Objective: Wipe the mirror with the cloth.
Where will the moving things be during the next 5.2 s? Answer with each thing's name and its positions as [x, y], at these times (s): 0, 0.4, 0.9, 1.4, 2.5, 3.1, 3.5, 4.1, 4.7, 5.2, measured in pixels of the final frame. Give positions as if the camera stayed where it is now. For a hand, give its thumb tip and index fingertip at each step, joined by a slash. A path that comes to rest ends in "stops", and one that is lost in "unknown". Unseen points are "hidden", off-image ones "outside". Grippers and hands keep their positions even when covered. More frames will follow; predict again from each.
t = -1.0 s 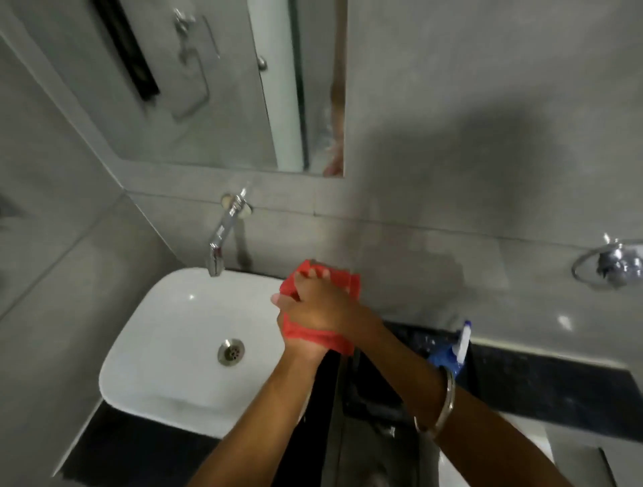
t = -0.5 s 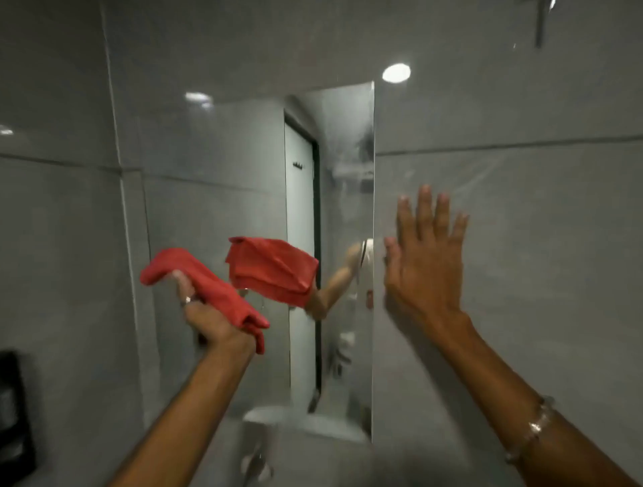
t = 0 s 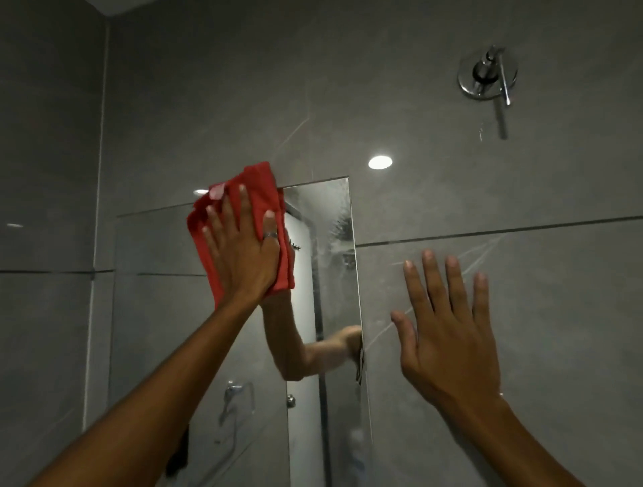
red cloth: [243, 229] [333, 271] [264, 223] [329, 283] [321, 289] [239, 242] [138, 265] [140, 423] outside [328, 392]
left hand: [267, 214]/[234, 188] [369, 279]/[358, 231] [300, 204]/[269, 176] [376, 284]/[345, 239] [365, 283]/[331, 241] [260, 253]/[258, 207] [155, 251]/[136, 234] [158, 425]/[138, 413] outside [372, 382]/[328, 338]
right hand: [402, 312]/[420, 261] [405, 312]/[418, 262] [406, 313]/[419, 263] [411, 335]/[423, 286] [389, 343]/[399, 292] [372, 321]/[388, 274] [370, 325]/[386, 276] [387, 399]/[394, 348] [403, 462]/[404, 411] [460, 470]/[430, 421]

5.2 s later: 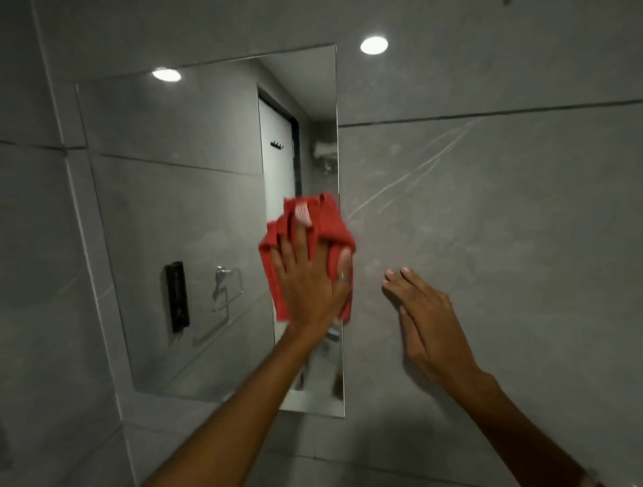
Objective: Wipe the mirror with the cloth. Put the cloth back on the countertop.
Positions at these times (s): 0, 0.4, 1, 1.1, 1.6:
red cloth: [307, 256] [322, 280] outside outside outside
left hand: [344, 249]/[309, 213] [349, 283]/[337, 243] outside outside outside
right hand: [405, 309]/[389, 279] [406, 350]/[401, 321] outside outside outside

